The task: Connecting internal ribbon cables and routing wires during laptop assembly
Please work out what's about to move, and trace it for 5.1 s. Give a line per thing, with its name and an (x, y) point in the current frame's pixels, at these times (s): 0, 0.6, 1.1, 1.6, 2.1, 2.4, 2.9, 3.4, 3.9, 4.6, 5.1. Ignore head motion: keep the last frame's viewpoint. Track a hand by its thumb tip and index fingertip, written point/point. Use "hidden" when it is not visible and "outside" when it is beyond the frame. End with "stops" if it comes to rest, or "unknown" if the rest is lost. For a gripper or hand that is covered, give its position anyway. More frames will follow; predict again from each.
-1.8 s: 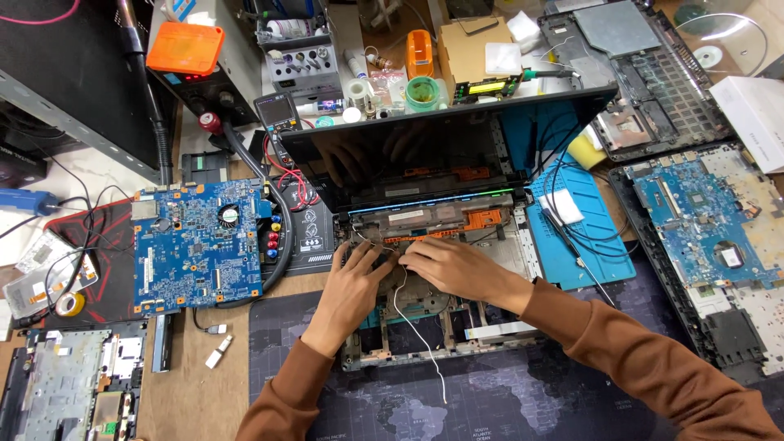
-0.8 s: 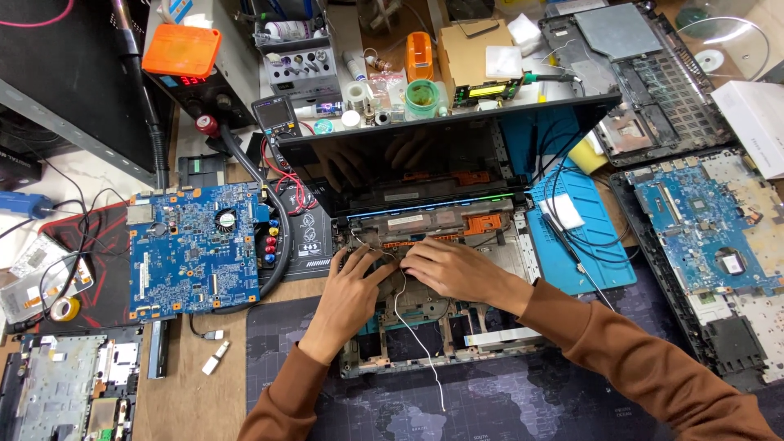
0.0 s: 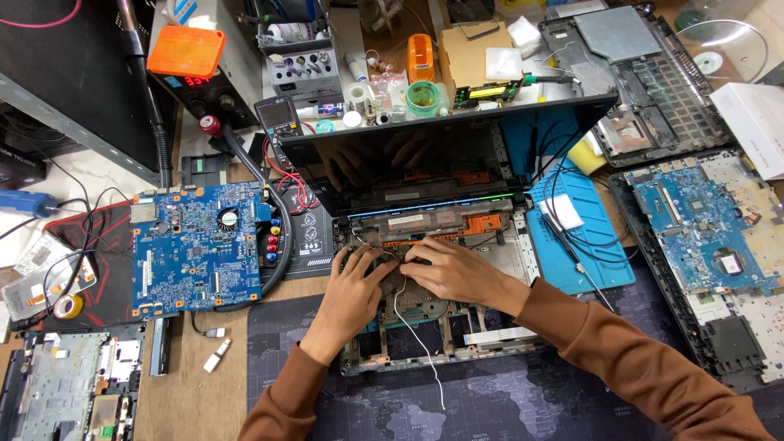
thin white wire: (397, 306) (396, 307) (395, 309) (381, 312) (373, 310) (380, 311) (382, 311) stops
left hand: (372, 279)/(394, 265) (395, 289)/(395, 290) (389, 290)/(389, 289) (399, 290)/(395, 292) (390, 281)/(387, 282) (398, 283)/(396, 282) (397, 281)/(393, 286) (400, 282)/(397, 284) (395, 292)/(395, 284) (361, 272)/(381, 259) (362, 272)/(386, 260)

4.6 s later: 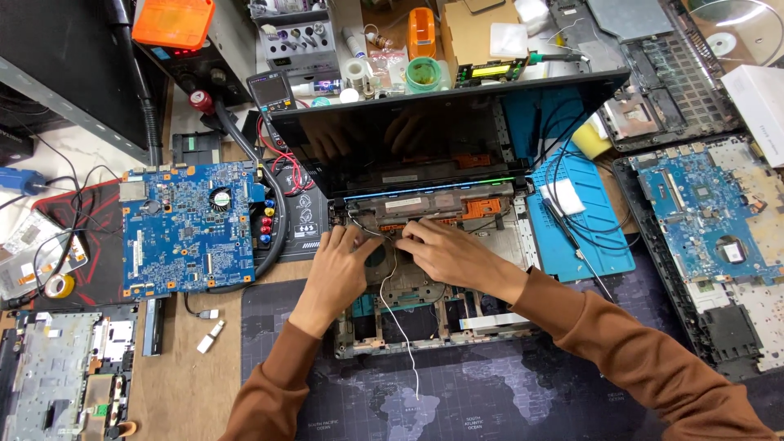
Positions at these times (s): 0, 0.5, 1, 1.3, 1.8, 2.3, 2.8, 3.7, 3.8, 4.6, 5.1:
thin white wire: (381, 292) (379, 292) (375, 294) (372, 292) (373, 288) (379, 293) (425, 316) stops
thin black wire: (481, 225) (481, 225) (481, 225) (481, 225) (481, 225) (481, 225) (459, 239) (492, 213) (493, 213) (491, 219) (492, 220)
left hand: (357, 256)/(378, 243) (358, 256)/(383, 244) (335, 243)/(349, 234) (336, 243)/(352, 232) (344, 243)/(353, 228) (362, 247)/(367, 230) (426, 224)/(429, 221) (486, 222)/(483, 217) (490, 221)/(485, 217) (480, 231)/(476, 225) (478, 232)/(474, 227)
right hand: (413, 251)/(403, 250) (410, 249)/(404, 251) (395, 244)/(381, 239) (393, 244)/(382, 238) (387, 241)/(382, 242) (415, 250)/(402, 250) (493, 206)/(482, 205) (524, 196)/(515, 202) (534, 189)/(520, 198) (535, 193)/(526, 201) (530, 197)/(521, 202)

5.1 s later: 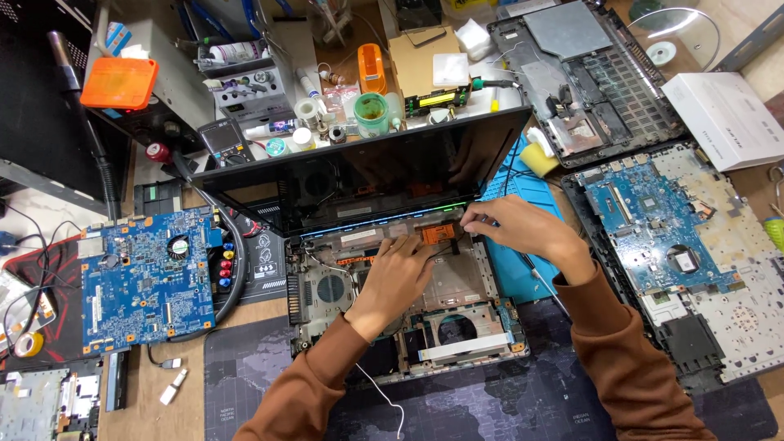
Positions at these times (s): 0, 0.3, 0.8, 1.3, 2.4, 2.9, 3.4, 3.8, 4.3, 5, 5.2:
thin black wire: (448, 246) (448, 246) (450, 252) (450, 254) (449, 253) (446, 251) (441, 256) (440, 250) (439, 250) (420, 249) (419, 249)
left hand: (432, 261)/(429, 256) (433, 261)/(430, 255) (440, 267)/(435, 258) (440, 272)/(436, 255) (422, 253)/(433, 251) (454, 280)/(457, 281) (453, 285)/(461, 279) (442, 275)/(448, 271) (419, 255)/(431, 247) (396, 255)/(407, 250) (396, 256)/(406, 252)
right hand: (471, 227)/(465, 230) (470, 223)/(469, 229) (476, 239)/(469, 242) (493, 231)/(488, 226) (480, 254)/(475, 250) (457, 254)/(450, 249) (460, 257)/(452, 249) (467, 252)/(450, 243) (458, 262)/(456, 257) (448, 266)/(441, 257) (442, 264)/(438, 258)

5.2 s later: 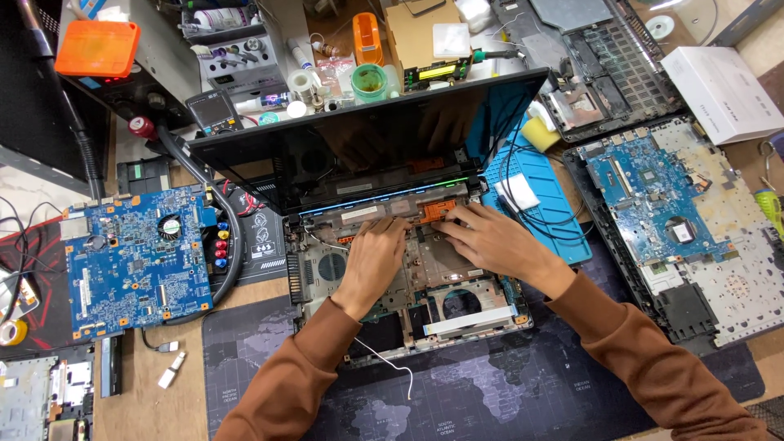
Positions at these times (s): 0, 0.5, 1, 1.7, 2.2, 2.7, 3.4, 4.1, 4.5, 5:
thin black wire: (420, 227) (420, 229) (417, 227) (416, 228) (416, 229) (412, 234) (412, 235) (412, 233) (415, 236) (403, 255)
left hand: (398, 233)/(408, 228) (399, 241)/(408, 236) (404, 240)/(412, 233) (403, 241)/(411, 234) (400, 244)/(405, 233) (394, 256)/(404, 242) (402, 240)/(400, 245) (406, 246)/(406, 254) (398, 257)/(408, 253) (385, 258)/(381, 260)
right hand: (445, 240)/(441, 234) (447, 239)/(437, 233) (429, 247)/(431, 235) (429, 243)/(424, 236) (431, 247)/(422, 240) (431, 247)/(424, 241) (430, 243)/(427, 242) (430, 243)/(424, 240) (432, 243)/(425, 240) (422, 246)/(422, 241)

